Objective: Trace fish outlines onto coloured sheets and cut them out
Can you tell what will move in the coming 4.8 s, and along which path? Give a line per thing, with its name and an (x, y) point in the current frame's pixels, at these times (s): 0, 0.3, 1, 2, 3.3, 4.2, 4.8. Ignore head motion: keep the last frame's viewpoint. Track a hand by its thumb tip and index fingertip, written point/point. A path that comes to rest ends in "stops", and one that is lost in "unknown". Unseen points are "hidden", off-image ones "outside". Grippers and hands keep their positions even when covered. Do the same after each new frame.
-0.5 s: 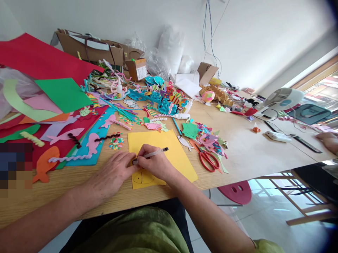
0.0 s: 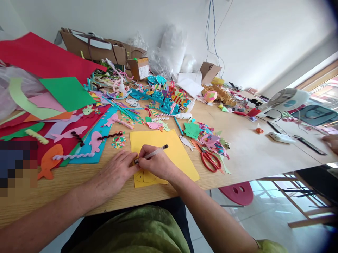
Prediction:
clear pen with black cap: (152, 154) (163, 155) (171, 165) (156, 165) (185, 168) (177, 173) (178, 172)
small white fish template: (139, 162) (142, 161) (144, 161) (140, 161) (146, 161) stops
left hand: (138, 166)/(141, 166) (133, 166)/(145, 164) (140, 156)/(144, 165) (140, 156)/(139, 164) (140, 162)/(146, 161) (138, 159)/(144, 158) (142, 157)/(146, 158)
right hand: (141, 162)/(141, 162) (148, 154)/(148, 155) (153, 165)/(153, 167) (142, 166)/(140, 167) (167, 159)/(166, 159) (169, 162)/(164, 158) (169, 162)/(165, 158)

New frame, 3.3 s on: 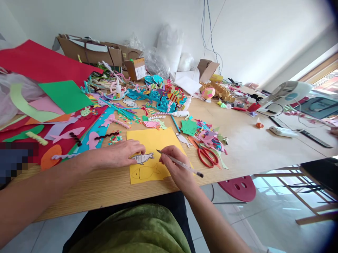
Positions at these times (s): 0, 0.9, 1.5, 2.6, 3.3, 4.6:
clear pen with black cap: (180, 163) (173, 169) (174, 168) (181, 164) (159, 166) (159, 168)
small white fish template: (143, 158) (144, 155) (145, 157) (117, 160) hidden (98, 162)
left hand: (137, 160)/(142, 158) (134, 157)/(140, 156) (138, 155)/(142, 155) (113, 163)/(120, 162) (123, 159)/(134, 165) (129, 160)/(138, 163)
right hand: (162, 156)/(161, 155) (164, 159)/(160, 155) (164, 158)/(161, 155) (164, 157)/(160, 154) (148, 161)/(145, 160) (148, 162)/(144, 160)

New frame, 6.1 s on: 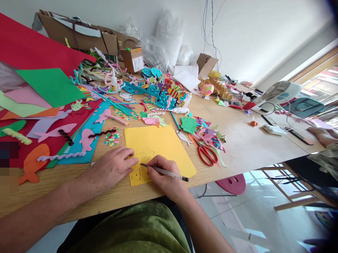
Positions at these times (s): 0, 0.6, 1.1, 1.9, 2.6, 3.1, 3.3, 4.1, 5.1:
clear pen with black cap: (164, 171) (166, 172) (165, 172) (165, 172) (166, 171) (167, 171) (166, 172) (168, 171) (161, 162)
right hand: (150, 168)/(148, 170) (152, 168)/(151, 170) (151, 169)/(149, 170) (150, 169)/(149, 171) (151, 169)/(151, 171) (152, 169)/(151, 171) (152, 169)/(151, 171) (153, 169)/(153, 171) (147, 158)/(146, 159)

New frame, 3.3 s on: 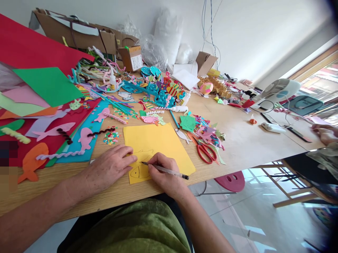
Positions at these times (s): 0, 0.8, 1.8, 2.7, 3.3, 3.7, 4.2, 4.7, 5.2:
clear pen with black cap: (165, 170) (166, 169) (160, 159) stops
right hand: (151, 167)/(150, 168) (152, 166)/(152, 168) (147, 156)/(145, 157) (147, 155)/(145, 156) stops

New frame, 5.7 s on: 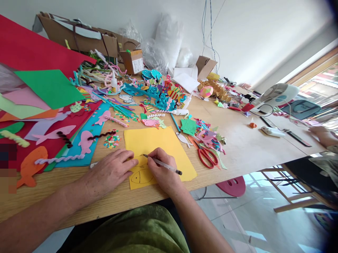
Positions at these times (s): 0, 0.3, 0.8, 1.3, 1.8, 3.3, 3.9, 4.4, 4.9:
clear pen with black cap: (162, 164) (163, 164) (163, 163) (166, 165) (156, 168) (156, 167) (159, 168) stops
right hand: (150, 159)/(149, 161) (150, 159)/(149, 161) (151, 159)/(150, 161) (150, 160)/(150, 162) (142, 163)/(140, 164) (142, 163)/(141, 163) (145, 166)/(144, 168) (144, 163)/(143, 165) (145, 166)/(144, 168)

